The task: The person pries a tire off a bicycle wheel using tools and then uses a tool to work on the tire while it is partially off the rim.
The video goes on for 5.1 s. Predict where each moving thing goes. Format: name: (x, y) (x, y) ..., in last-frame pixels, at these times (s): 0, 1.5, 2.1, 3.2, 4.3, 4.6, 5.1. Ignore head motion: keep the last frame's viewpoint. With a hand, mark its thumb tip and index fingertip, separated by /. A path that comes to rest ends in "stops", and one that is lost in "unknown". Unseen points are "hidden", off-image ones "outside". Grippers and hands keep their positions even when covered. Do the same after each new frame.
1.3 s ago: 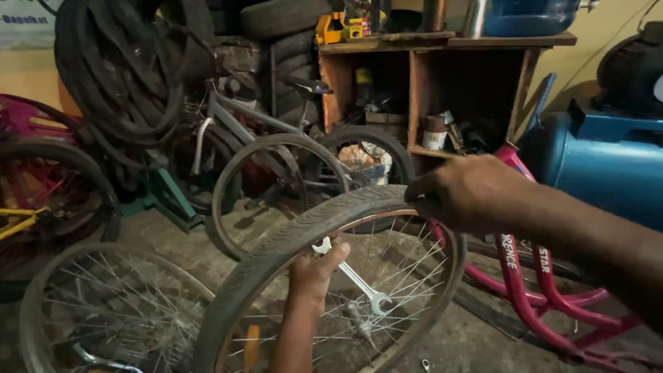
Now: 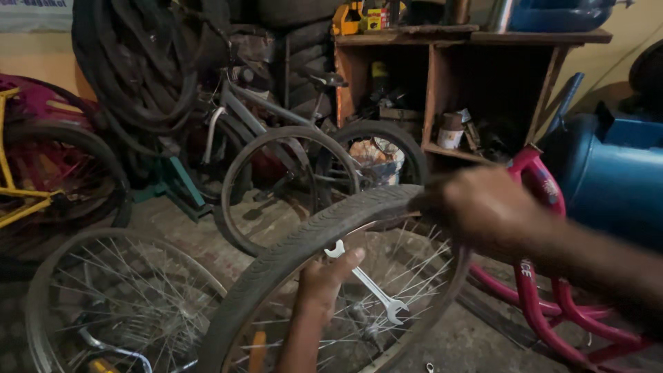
bicycle wheel with worn gray tire: (342, 306) (357, 311) (349, 307) (331, 312) (378, 330) (372, 325) (376, 322)
silver open-ended wrench: (367, 282) (386, 292) (388, 281) (391, 269) hidden hidden hidden
blue-handled flat screwdriver: (416, 214) (436, 207) (445, 219) (458, 229) (491, 250) (489, 249) (489, 259)
left hand: (358, 255)/(346, 241) (387, 272)/(380, 254) (389, 260)/(381, 247) (411, 242)/(394, 220) (477, 265)/(463, 246) (466, 258)/(452, 249) (459, 250)/(455, 236)
right hand: (423, 216)/(408, 206) (462, 212)/(445, 206) (449, 233)/(446, 226) (465, 244)/(446, 231) (503, 247)/(504, 246) (520, 261)/(513, 256) (511, 276)/(477, 248)

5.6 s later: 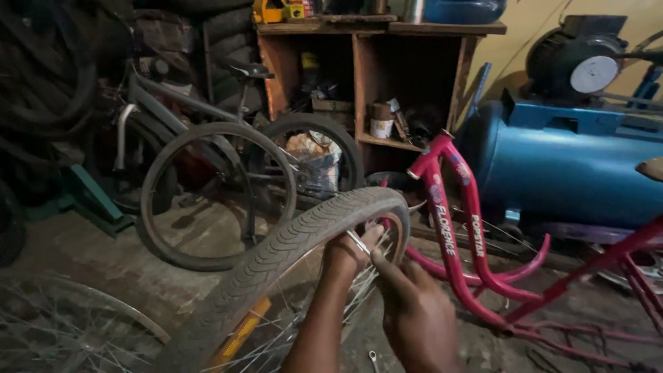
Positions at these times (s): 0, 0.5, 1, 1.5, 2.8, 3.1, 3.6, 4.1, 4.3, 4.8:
bicycle wheel with worn gray tire: (295, 306) (297, 308) (291, 315) (289, 317) (285, 306) (286, 309) (285, 347) (299, 342) (298, 340) (289, 340)
silver open-ended wrench: hidden hidden hidden hidden (370, 245) (372, 245) (373, 309) stops
blue-handled flat screwdriver: (375, 259) (392, 236) (387, 253) (372, 217) (380, 198) (388, 198) (381, 204) (392, 224) (379, 225) (359, 221)
left hand: (382, 229)/(358, 213) (382, 231)/(366, 225) (388, 225)/(365, 211) (391, 232)/(376, 225) (385, 232)/(378, 214) (385, 256)/(358, 224) (285, 266)/(249, 229) (309, 256)/(283, 228) (308, 255)/(284, 229) (305, 252)/(284, 226)
right hand: (385, 284)/(377, 254) (407, 258)/(391, 233) (406, 270)/(388, 245) (385, 213)/(379, 216) (377, 223)/(373, 183) (377, 224)/(378, 187) (388, 227)/(381, 192) (386, 238)/(376, 219) (378, 235)/(369, 221) (366, 222)/(360, 220)

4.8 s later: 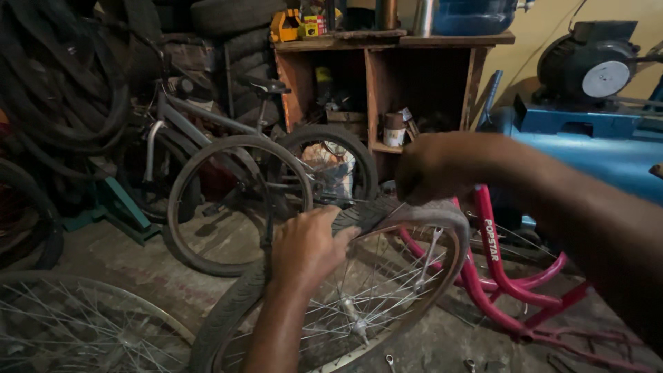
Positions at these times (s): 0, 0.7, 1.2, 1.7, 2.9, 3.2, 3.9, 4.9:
bicycle wheel with worn gray tire: (340, 306) (327, 298) (336, 289) (351, 296) (354, 301) (349, 306) (366, 302) (336, 285)
blue-handled flat screwdriver: (405, 202) (381, 247) (400, 223) (406, 194) (380, 266) (444, 221) (400, 206) (384, 204)
left hand: (355, 230)/(334, 209) (343, 222)/(321, 199) (339, 224)/(301, 198) (369, 222)/(335, 216) (346, 237)/(306, 223) (340, 241)/(301, 223) (362, 236)/(340, 230) (336, 222)/(306, 201)
right hand: (412, 203)/(405, 202) (395, 284)/(382, 245) (409, 231)/(398, 218) (421, 194)/(409, 200) (374, 276)/(370, 261) (448, 233)/(426, 219) (412, 200)/(411, 203) (393, 212)/(386, 208)

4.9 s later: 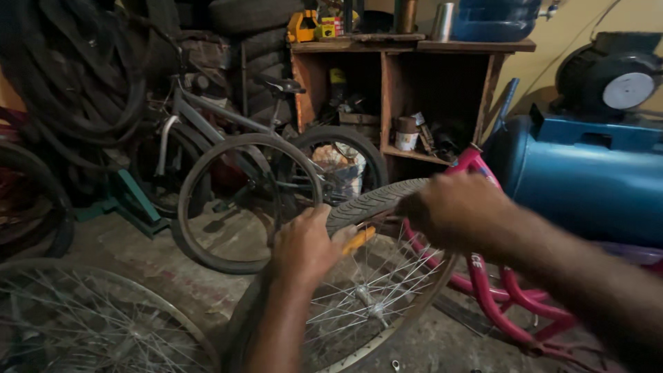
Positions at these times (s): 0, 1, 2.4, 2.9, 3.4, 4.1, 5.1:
bicycle wheel with worn gray tire: (350, 291) (354, 288) (365, 315) (348, 321) (345, 312) (374, 309) (355, 305)
blue-handled flat screwdriver: (402, 214) (397, 236) (460, 224) (393, 212) (372, 273) (433, 247) (384, 262)
left hand: (353, 230)/(325, 207) (362, 227)/(338, 223) (373, 250)/(328, 220) (347, 249)/(322, 243) (356, 253)/(321, 224) (364, 243)/(332, 224) (369, 241)/(336, 218)
right hand: (411, 223)/(404, 219) (409, 247)/(399, 238) (457, 234)/(448, 217) (405, 214)/(405, 212) (366, 279)/(360, 262) (434, 269)/(428, 244) (384, 278)/(381, 267)

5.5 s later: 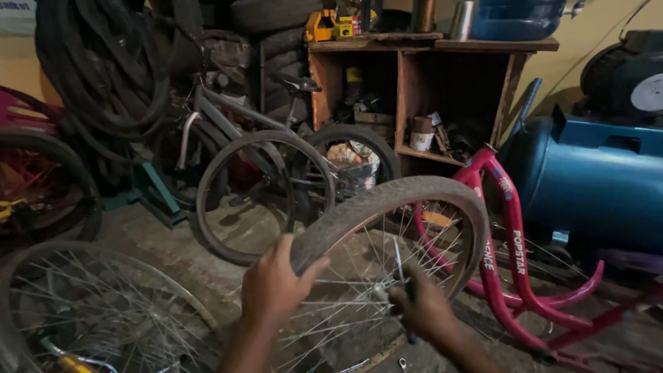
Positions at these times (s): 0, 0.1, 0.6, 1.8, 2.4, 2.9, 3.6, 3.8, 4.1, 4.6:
bicycle wheel with worn gray tire: (368, 287) (366, 283) (361, 294) (373, 281) (340, 300) (344, 299) (335, 281) (339, 281) (352, 275) (359, 286)
blue-handled flat screwdriver: (403, 282) (408, 270) (405, 208) (416, 273) (408, 209) (380, 199) (345, 257) (374, 227) (401, 228) (417, 206)
left hand: (327, 260)/(295, 232) (321, 257)/(291, 236) (361, 230)/(335, 210) (326, 261)/(289, 237) (344, 235)/(303, 212) (349, 236)/(313, 227) (309, 253)/(285, 206) (295, 258)/(257, 226) (293, 239)/(252, 228) (356, 227)/(319, 201)
right hand: (388, 285)/(394, 271) (401, 277)/(404, 263) (414, 208)/(412, 210) (402, 269)/(397, 267) (419, 217)/(414, 211) (402, 200)/(402, 199) (335, 257)/(330, 257) (370, 245)/(370, 232) (391, 248)/(394, 231) (426, 211)/(414, 204)

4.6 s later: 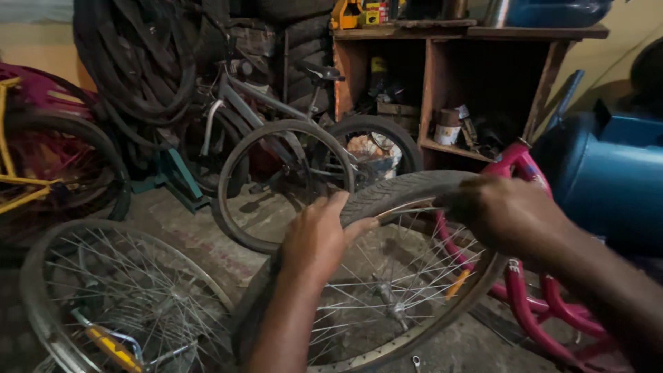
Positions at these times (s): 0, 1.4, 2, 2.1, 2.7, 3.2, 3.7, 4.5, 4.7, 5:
bicycle wheel with worn gray tire: (373, 285) (377, 288) (382, 281) (388, 282) (387, 286) (388, 291) (396, 280) (404, 280) (406, 282) (386, 293)
blue-handled flat screwdriver: (443, 208) (396, 251) (448, 214) (445, 204) (429, 202) (418, 207) (428, 214) (424, 234) (468, 233) (467, 259)
left hand: (375, 224)/(341, 194) (384, 238)/(351, 197) (347, 238)/(320, 217) (353, 239)/(326, 220) (362, 239)/(335, 223) (361, 241)/(332, 219) (365, 243)/(334, 213) (323, 253)/(298, 228) (345, 232)/(320, 206) (391, 219)/(358, 187)
right hand: (452, 215)/(440, 206) (379, 262)/(386, 253) (447, 223)/(443, 218) (453, 210)/(444, 209) (445, 199)/(448, 199) (425, 199)/(441, 210) (440, 224)/(450, 234) (432, 248)/(434, 249) (484, 252)/(480, 246) (462, 286)/(458, 270)

